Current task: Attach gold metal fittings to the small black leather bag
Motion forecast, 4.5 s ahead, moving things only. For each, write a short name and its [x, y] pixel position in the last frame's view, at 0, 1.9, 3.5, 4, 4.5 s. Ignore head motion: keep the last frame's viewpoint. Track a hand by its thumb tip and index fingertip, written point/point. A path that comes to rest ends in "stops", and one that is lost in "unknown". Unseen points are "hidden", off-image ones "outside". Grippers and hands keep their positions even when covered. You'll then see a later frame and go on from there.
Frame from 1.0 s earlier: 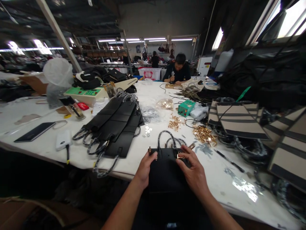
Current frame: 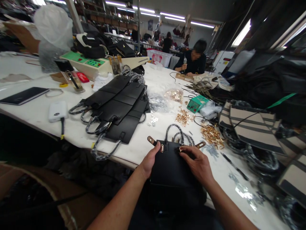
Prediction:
right hand: [182, 153]/[181, 149] [179, 153]/[174, 151] unknown

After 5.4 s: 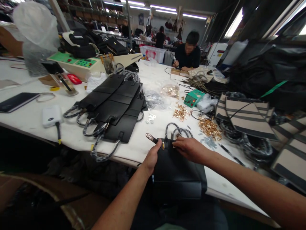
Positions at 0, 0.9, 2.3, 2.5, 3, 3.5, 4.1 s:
black leather bag panel with gold straps and beige striped lining: [177, 169] [176, 168] [177, 167] [178, 165] [180, 162] [180, 162] [180, 165]
right hand: [178, 149]/[175, 150] [176, 149]/[174, 147] [177, 145]/[174, 147] [180, 147]/[173, 140] [182, 145]/[174, 139] [180, 145]/[173, 141] [180, 147]/[176, 149]

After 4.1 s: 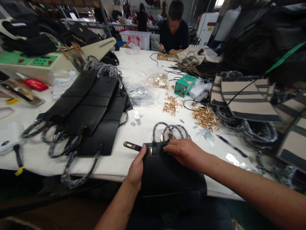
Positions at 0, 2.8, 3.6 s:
black leather bag panel with gold straps and beige striped lining: [172, 174] [162, 159] [180, 198]
right hand: [171, 151]/[166, 154] [170, 157]/[160, 148] [208, 198]/[206, 180]

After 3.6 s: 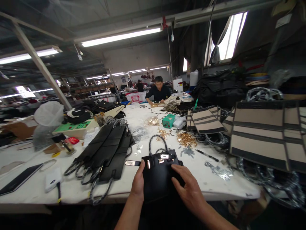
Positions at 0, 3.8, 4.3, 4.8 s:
black leather bag panel with gold straps and beige striped lining: [160, 180] [212, 164] [216, 135] [196, 116]
right hand: [174, 177]/[171, 166] [234, 153]/[238, 148] [225, 114]/[224, 109] [213, 103]/[217, 98]

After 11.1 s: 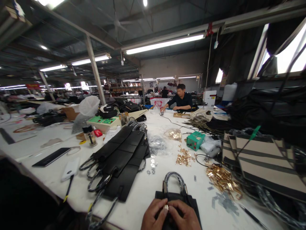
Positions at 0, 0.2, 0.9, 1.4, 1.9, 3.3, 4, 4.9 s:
black leather bag panel with wrapped handles: [178, 214] [178, 214] [178, 214] outside [184, 221] [153, 216] [152, 213] [152, 227]
small gold metal fitting: [166, 208] [166, 210] [168, 207] [185, 209] [186, 210] [182, 202] [180, 202] hidden
left hand: [167, 210]/[169, 203] [167, 211]/[170, 205] [167, 209]/[168, 202] [165, 210]/[158, 190] [173, 210]/[175, 206] [167, 205]/[173, 204] stops
right hand: [168, 208]/[166, 211] [170, 208]/[167, 211] [170, 210]/[168, 205] [188, 210]/[184, 206] [189, 212]/[186, 204] [185, 207]/[177, 193] [182, 206]/[176, 204] [185, 210]/[177, 208]

